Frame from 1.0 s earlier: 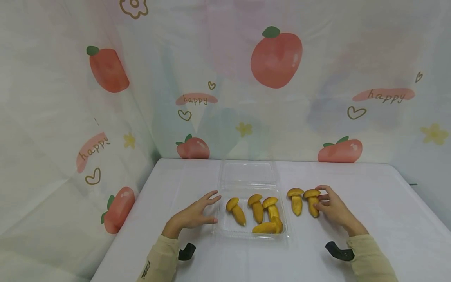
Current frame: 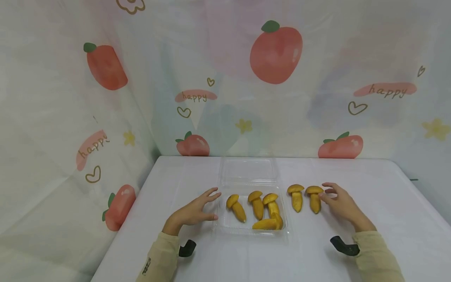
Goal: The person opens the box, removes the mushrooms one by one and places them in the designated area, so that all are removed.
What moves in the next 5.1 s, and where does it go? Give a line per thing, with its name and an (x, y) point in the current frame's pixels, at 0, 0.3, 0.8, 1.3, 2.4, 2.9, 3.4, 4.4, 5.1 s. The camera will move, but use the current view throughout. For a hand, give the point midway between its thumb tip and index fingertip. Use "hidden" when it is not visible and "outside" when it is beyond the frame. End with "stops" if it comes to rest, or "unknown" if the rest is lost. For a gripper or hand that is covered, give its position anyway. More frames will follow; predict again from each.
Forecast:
right hand: (327, 189) (329, 187) (323, 184) (313, 184) (286, 192) (274, 198) (262, 205) (241, 205) (238, 206)

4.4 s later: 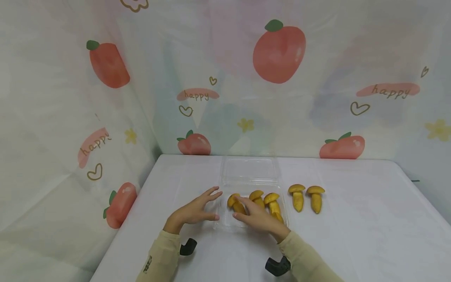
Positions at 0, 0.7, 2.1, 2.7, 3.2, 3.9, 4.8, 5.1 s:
yellow mushroom: (237, 205) (236, 205) (254, 200) (262, 199) (270, 197) (286, 193) (310, 185) (319, 187)
right hand: (242, 205) (239, 205) (258, 202) (267, 200) (276, 196) (292, 193) (315, 184) (322, 184)

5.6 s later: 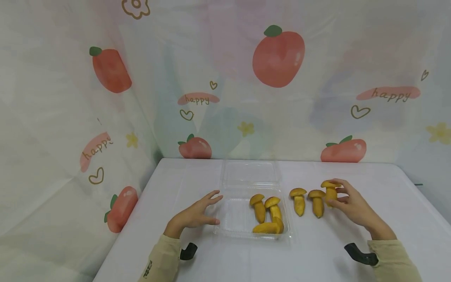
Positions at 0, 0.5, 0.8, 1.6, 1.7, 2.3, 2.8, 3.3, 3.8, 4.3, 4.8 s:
yellow mushroom: (330, 193) (337, 199) stops
right hand: (333, 190) (342, 196) (343, 198) (345, 197) (345, 196) (348, 188) (337, 185) (322, 188) (311, 190) (295, 193) (274, 196)

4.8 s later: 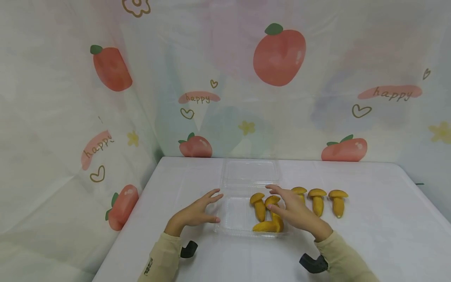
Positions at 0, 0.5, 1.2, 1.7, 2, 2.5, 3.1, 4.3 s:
yellow mushroom: (259, 206) (259, 206) (257, 207) (260, 203) (257, 200) (257, 198) (262, 199) (292, 198)
right hand: (275, 195) (265, 202) (265, 204) (266, 199) (265, 201) (266, 197) (268, 196) (299, 192)

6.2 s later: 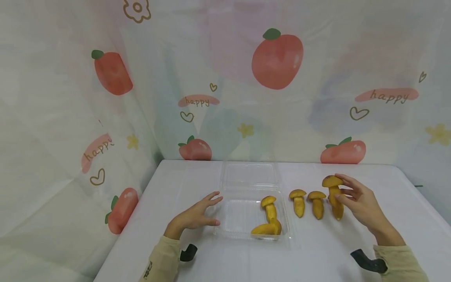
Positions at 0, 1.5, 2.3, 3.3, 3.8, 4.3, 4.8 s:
yellow mushroom: (334, 190) (339, 191) (350, 196) (360, 206) stops
right hand: (342, 183) (346, 184) (357, 189) (368, 198) (368, 200) (367, 200) (375, 193)

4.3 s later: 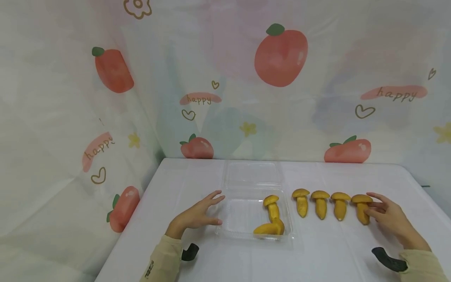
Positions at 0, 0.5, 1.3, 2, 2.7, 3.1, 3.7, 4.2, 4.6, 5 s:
right hand: (372, 200) (380, 193) (354, 185) (315, 192) (286, 198) (281, 202) (280, 203) (281, 200) (283, 198) (284, 194)

